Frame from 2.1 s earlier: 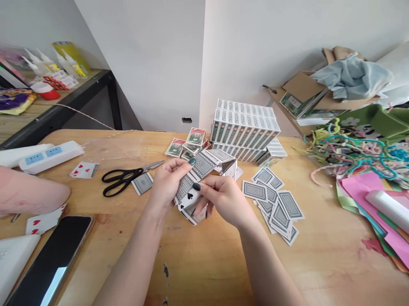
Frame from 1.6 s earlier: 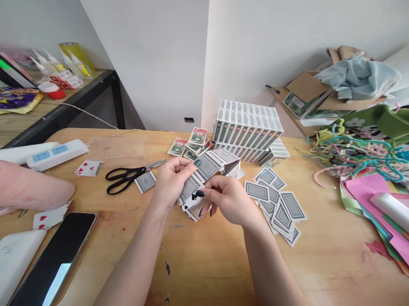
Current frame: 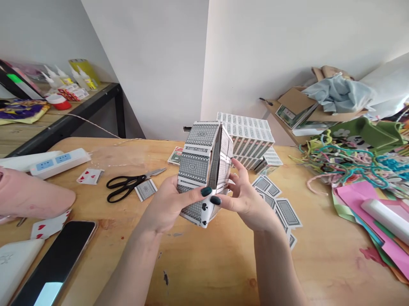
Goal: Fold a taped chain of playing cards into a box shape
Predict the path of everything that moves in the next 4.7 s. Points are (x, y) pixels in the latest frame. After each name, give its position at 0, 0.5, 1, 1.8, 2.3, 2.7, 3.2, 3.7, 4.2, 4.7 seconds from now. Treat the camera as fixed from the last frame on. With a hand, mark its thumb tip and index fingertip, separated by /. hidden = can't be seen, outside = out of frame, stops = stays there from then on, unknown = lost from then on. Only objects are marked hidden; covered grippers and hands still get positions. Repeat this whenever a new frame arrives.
taped playing-card box: (205, 173) (203, 171) (206, 169) (201, 169) (204, 168) (203, 168) (204, 165) (205, 166) (204, 166) (206, 185)
left hand: (208, 190)/(207, 187) (208, 188)/(207, 182) (209, 185)/(209, 174) (200, 170)/(189, 190) (199, 170)/(199, 182) (198, 168)/(197, 184) (194, 165)/(190, 183) (192, 165)/(194, 179) (193, 167)/(192, 181) (198, 170)/(196, 179)
right hand: (214, 195)/(232, 158) (207, 197)/(227, 159) (206, 195)/(231, 160) (204, 196)/(225, 159) (203, 195)/(227, 160) (204, 191)/(225, 161) (205, 192)/(228, 158) unknown

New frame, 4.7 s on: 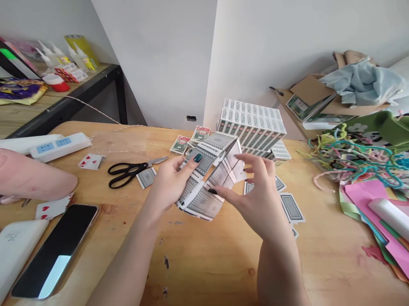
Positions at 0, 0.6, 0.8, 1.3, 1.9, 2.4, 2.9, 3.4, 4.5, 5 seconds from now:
taped playing-card box: (210, 175) (209, 175) (211, 178) (212, 192) (216, 192) (212, 198) (213, 202) (214, 194) (214, 196) (219, 191)
left hand: (202, 159)/(199, 169) (201, 164)/(206, 165) (203, 173)/(207, 170) (195, 200)/(191, 189) (189, 204)/(194, 190) (204, 224)/(210, 209) (210, 229)/(219, 208) (206, 237)/(216, 208) (207, 224)/(215, 205) (210, 207)/(200, 190)
right hand: (213, 187)/(233, 163) (231, 174)/(231, 158) (229, 179)/(217, 179) (218, 198)/(220, 185) (227, 198)/(224, 188) (227, 202)/(219, 198) (228, 203)/(222, 200) (230, 198)/(222, 195) (229, 201)/(224, 196) (229, 201)/(228, 187)

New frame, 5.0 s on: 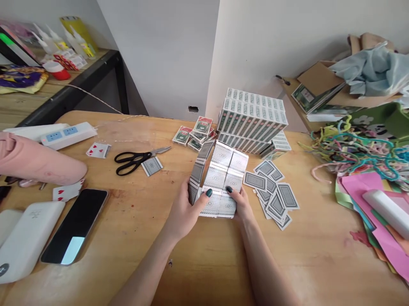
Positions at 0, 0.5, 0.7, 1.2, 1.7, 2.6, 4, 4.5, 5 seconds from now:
taped playing-card box: (219, 178) (221, 180) (214, 178) (205, 180) (203, 180) (206, 176) (206, 173) (205, 172) (206, 185)
left hand: (210, 193)/(201, 178) (207, 194)/(203, 176) (201, 190)/(202, 183) (200, 185)/(205, 175) (197, 184)/(204, 176) (201, 185)/(202, 190) (201, 181)/(201, 189) (199, 181)/(199, 190) (202, 195)/(207, 185)
right hand: (228, 188)/(227, 175) (228, 188)/(227, 178) (229, 184)/(225, 176) (215, 197)/(212, 179) (208, 197)/(214, 174) (208, 196)/(222, 179) (206, 203)/(219, 180) (206, 202)/(221, 176) (218, 199)/(210, 184)

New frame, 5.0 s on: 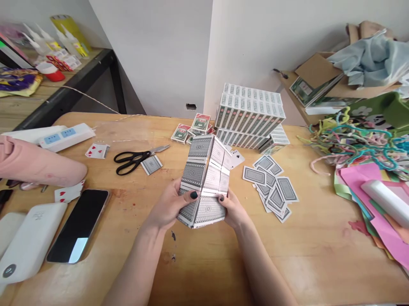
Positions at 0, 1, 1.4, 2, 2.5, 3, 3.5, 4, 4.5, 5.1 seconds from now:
taped playing-card box: (205, 181) (218, 176) (218, 179) (218, 178) (217, 176) (206, 183) (202, 187) (201, 193) stops
left hand: (201, 191)/(206, 181) (208, 186)/(200, 181) (214, 195)/(210, 179) (199, 196)/(206, 188) (200, 188)/(205, 185) (187, 182)/(193, 174) (178, 189)/(170, 173) (176, 189)/(166, 174) (179, 183)/(174, 169) (186, 173)/(185, 173)
right hand: (217, 195)/(209, 181) (218, 190)/(224, 173) (219, 192)/(225, 179) (228, 184)/(222, 178) (227, 184)/(223, 176) (235, 182)/(230, 187) (230, 180)/(233, 169) (229, 188)/(233, 175) (228, 179)/(227, 166) (223, 169)/(224, 171)

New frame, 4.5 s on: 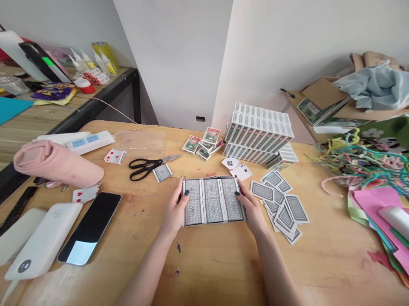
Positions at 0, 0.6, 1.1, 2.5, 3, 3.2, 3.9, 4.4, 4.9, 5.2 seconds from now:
taped playing-card box: (212, 201) (212, 203) (213, 210) (207, 204) (207, 205) (207, 205) (210, 208) (210, 207) (205, 203) (199, 193)
single playing card: (261, 190) (261, 190) (261, 190) (261, 190) (261, 190) (261, 189) (259, 184) (250, 183) (247, 175) (244, 177)
left hand: (189, 192)/(184, 177) (195, 182)/(195, 182) (183, 217)/(175, 193) (193, 174)/(191, 163) (196, 183)/(194, 168) (194, 179)/(194, 170) (205, 193)/(214, 190) (226, 199)/(231, 194) (224, 235)/(227, 211) (201, 231)/(212, 213)
right hand: (237, 192)/(235, 179) (233, 182)/(232, 183) (236, 189)/(236, 188) (229, 173)/(226, 169) (235, 175)/(235, 170) (248, 182)/(249, 172) (259, 184)/(260, 186) (258, 183)/(251, 175) (259, 187)/(250, 184) (255, 185)/(247, 184)

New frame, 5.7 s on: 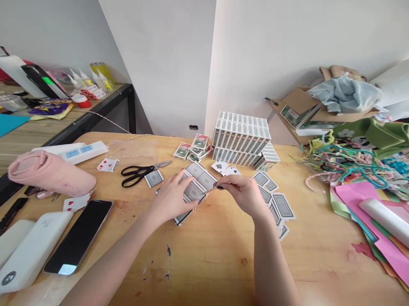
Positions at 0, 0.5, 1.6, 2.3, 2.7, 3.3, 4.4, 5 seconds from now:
single playing card: (212, 188) (215, 179) (205, 194) (200, 198) (202, 194) (200, 197) stops
left hand: (196, 201)/(194, 180) (195, 204)/(200, 181) (192, 205)/(203, 184) (193, 210)/(196, 202) (192, 207)/(196, 207) (193, 207)/(196, 206) stops
right hand: (224, 184)/(217, 187) (231, 177)/(225, 177) (219, 185)/(208, 188) (213, 191)/(195, 196) (207, 193)/(204, 190) (213, 193)/(206, 197) (212, 193)/(205, 200) (208, 193)/(205, 194)

